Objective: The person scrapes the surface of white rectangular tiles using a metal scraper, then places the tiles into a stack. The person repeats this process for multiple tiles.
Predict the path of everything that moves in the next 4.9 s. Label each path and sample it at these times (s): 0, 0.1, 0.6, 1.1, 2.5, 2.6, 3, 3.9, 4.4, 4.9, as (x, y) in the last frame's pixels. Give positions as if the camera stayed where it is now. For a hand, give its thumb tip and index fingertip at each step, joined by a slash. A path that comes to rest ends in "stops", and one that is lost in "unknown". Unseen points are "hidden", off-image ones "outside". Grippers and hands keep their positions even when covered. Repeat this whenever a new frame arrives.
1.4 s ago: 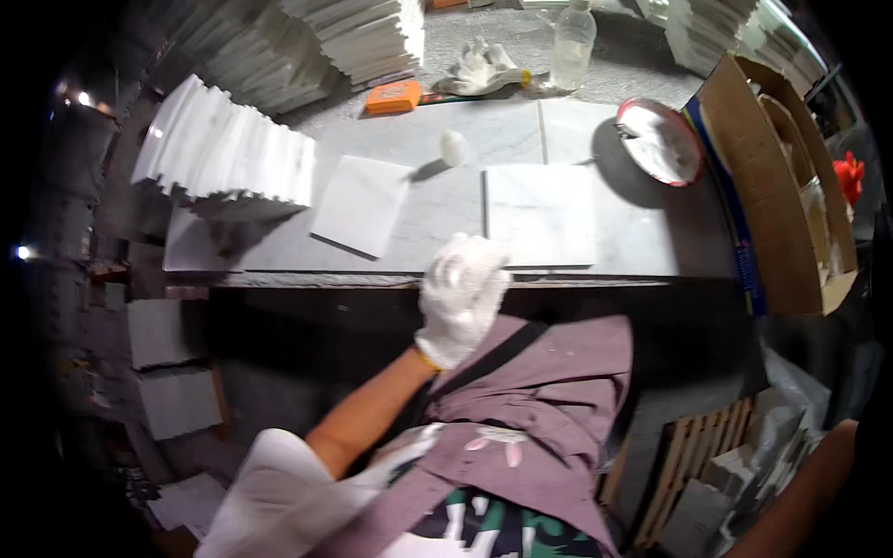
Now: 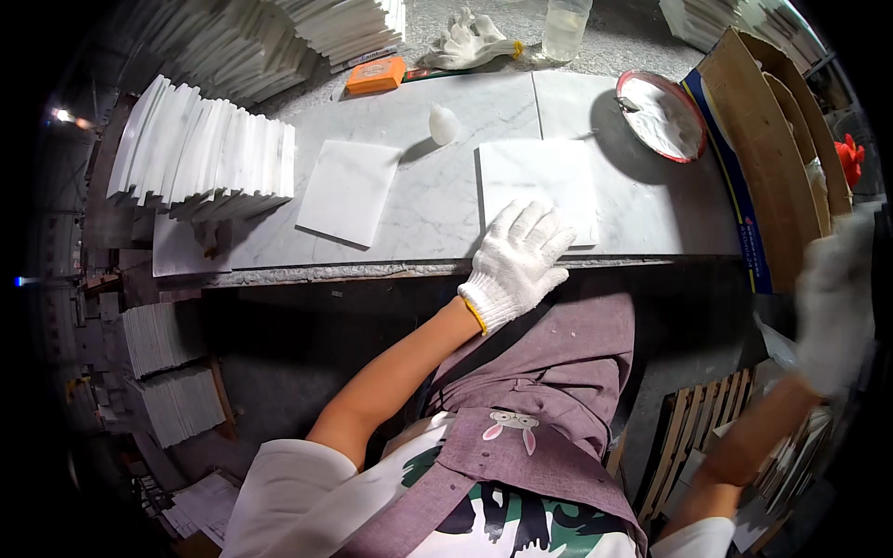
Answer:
flat metal scraper blade: hidden (777, 247) (669, 252) (578, 229) (618, 295) (615, 297) (604, 299) (579, 303) (584, 304) (600, 297)
left hand: (563, 275)/(572, 232) (566, 275)/(573, 233) (563, 279)/(572, 248) (510, 242)/(515, 221) (516, 254)/(522, 235) (515, 254)/(522, 233) (507, 252)/(511, 232) (571, 265)/(576, 227) (569, 267)/(572, 234) (471, 224)/(468, 219)

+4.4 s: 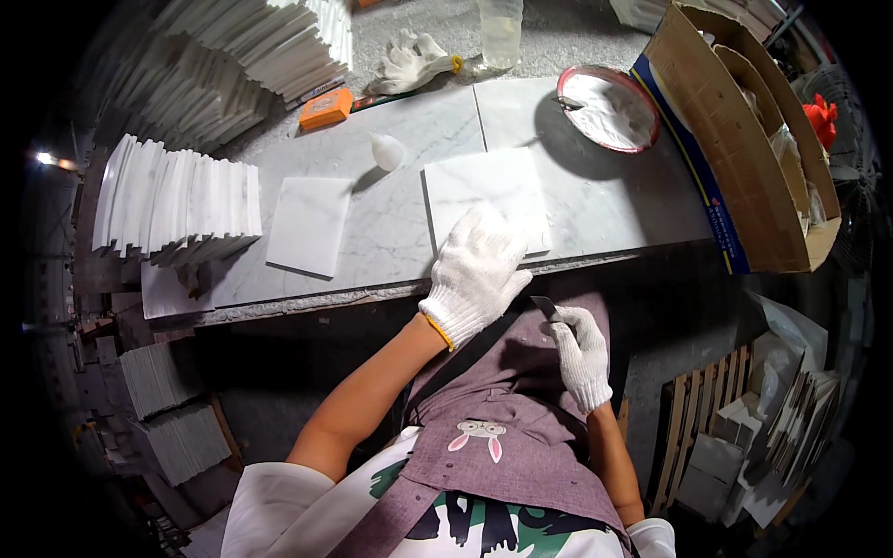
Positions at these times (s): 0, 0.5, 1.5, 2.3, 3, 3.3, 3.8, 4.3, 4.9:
large white marble tile: (486, 199) (486, 199) (493, 204) (504, 232) (525, 214) (534, 201) (544, 176) stops
flat metal scraper blade: (547, 308) (562, 300) (507, 290) (498, 256) (514, 268) (543, 236) (589, 181) (624, 136) (613, 134)
left hand: (524, 275)/(522, 242) (421, 247)/(420, 242) (481, 206)/(473, 169) (460, 219)/(438, 194) (472, 173)/(476, 174) (493, 160)/(491, 165) (505, 137)/(498, 150) stops
right hand: (556, 324)/(553, 316) (568, 318)/(565, 307) (514, 307)/(509, 300) (505, 279)/(503, 271) (532, 279)/(539, 266) (568, 256)/(573, 239) (667, 181)/(670, 164) (646, 148)/(643, 136) (632, 143)/(627, 133)

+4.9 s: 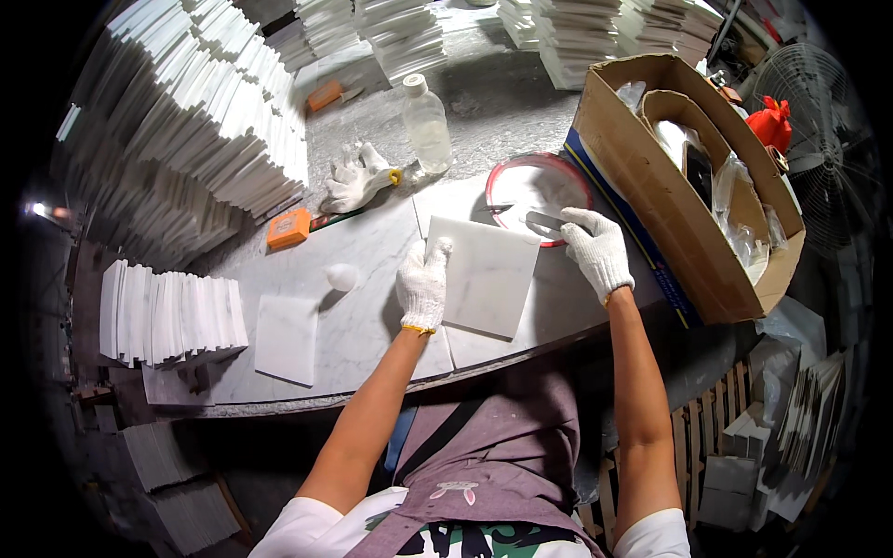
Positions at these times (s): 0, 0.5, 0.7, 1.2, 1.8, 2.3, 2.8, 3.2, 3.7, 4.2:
flat metal scraper blade: (548, 220) (560, 236) (556, 235) (556, 236) (547, 238) (540, 237) (534, 236) (556, 225) (537, 226) (554, 224)
right hand: (567, 227)/(563, 215) (586, 248)/(582, 233) (583, 250)/(579, 234) (580, 251)/(578, 233) (570, 255)/(571, 237) (560, 255)/(563, 238) (552, 253)/(558, 236) (570, 244)/(576, 229) (551, 246)/(560, 231) (570, 241)/(577, 226)

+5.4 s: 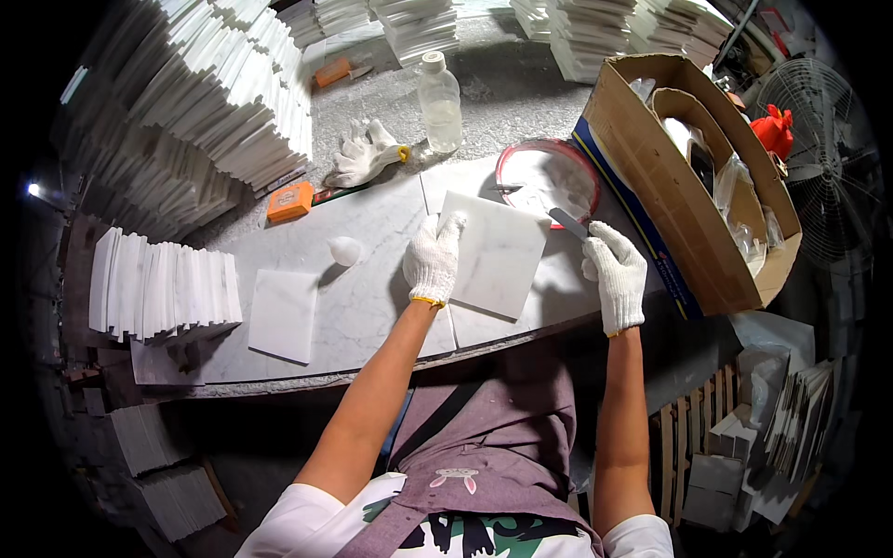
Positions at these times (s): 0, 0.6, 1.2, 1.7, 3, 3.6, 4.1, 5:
large white marble tile: (490, 252) (490, 252) (491, 252) (490, 253) (492, 252) (498, 251) (509, 240) (495, 266)
flat metal scraper blade: (571, 225) (566, 225) (555, 224) (546, 221) (574, 196) (567, 211) (580, 213) (580, 213)
small translucent squeeze bottle: (345, 251) (345, 251) (345, 251) (345, 251) (345, 251) (345, 251) (345, 251) (602, 288)
right hand: (592, 239)/(593, 225) (585, 244)/(589, 229) (574, 243)/(578, 227) (564, 237)/(569, 224) (593, 220)/(598, 208) (564, 211)/(583, 182) (368, 250)/(353, 224) (603, 302)/(610, 264)

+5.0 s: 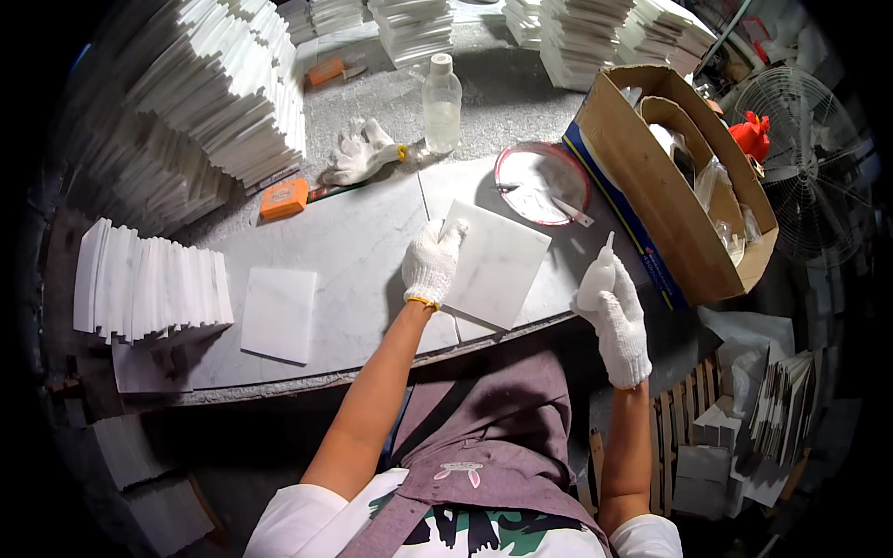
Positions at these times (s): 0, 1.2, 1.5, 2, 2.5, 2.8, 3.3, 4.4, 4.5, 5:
large white marble tile: (490, 262) (491, 277) (490, 276) (489, 276) (492, 276) (491, 277) (487, 278) (472, 253) stops
flat metal scraper blade: (572, 211) (572, 211) (572, 211) (572, 211) (572, 211) (572, 211) (572, 211) (555, 203) (550, 203) (559, 210)
small translucent squeeze bottle: (597, 279) (572, 284) (571, 283) (571, 282) (612, 272) (633, 253) (617, 246) (625, 243) stops
left hand: (462, 224)/(452, 237) (471, 235)/(454, 244) (469, 235)/(452, 244) (469, 235)/(453, 244) (470, 236)/(454, 242) (466, 236)/(451, 239) (459, 236)/(447, 247) (445, 212)/(434, 222) stops
right hand: (599, 292)/(602, 257) (582, 282)/(580, 265) (582, 280)/(579, 265) (582, 280)/(578, 267) (615, 282)/(605, 263) (627, 262)/(632, 251) (606, 258)/(635, 234) (572, 215)/(572, 203) (568, 214)/(569, 203) (579, 221)/(578, 212)

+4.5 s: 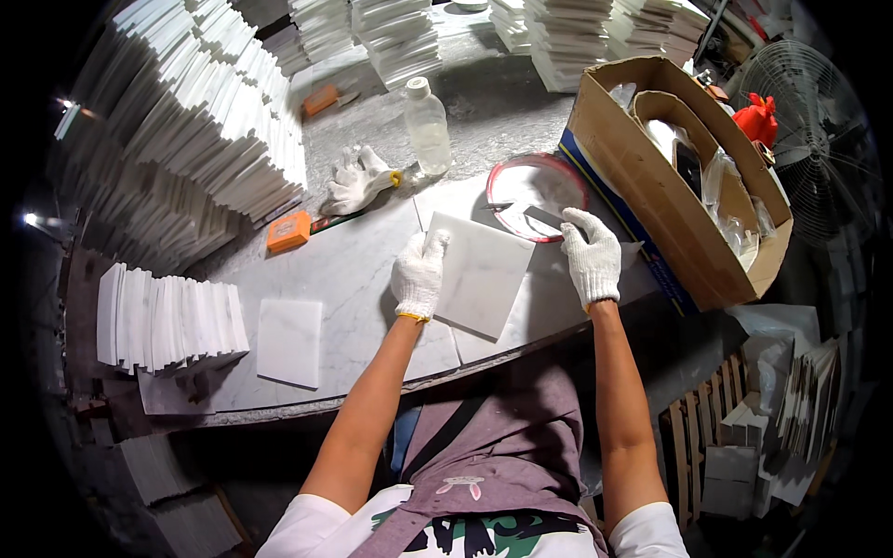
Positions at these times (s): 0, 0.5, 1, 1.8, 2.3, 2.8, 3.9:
flat metal scraper blade: (546, 218) (556, 223) (552, 240) (553, 241) (556, 221) (525, 237) (551, 216)
right hand: (567, 226)/(567, 214) (578, 233)/(578, 223) (580, 251)/(579, 238) (579, 252)/(579, 237) (583, 239)/(584, 225) (547, 253)/(551, 240) (567, 233)/(574, 219)

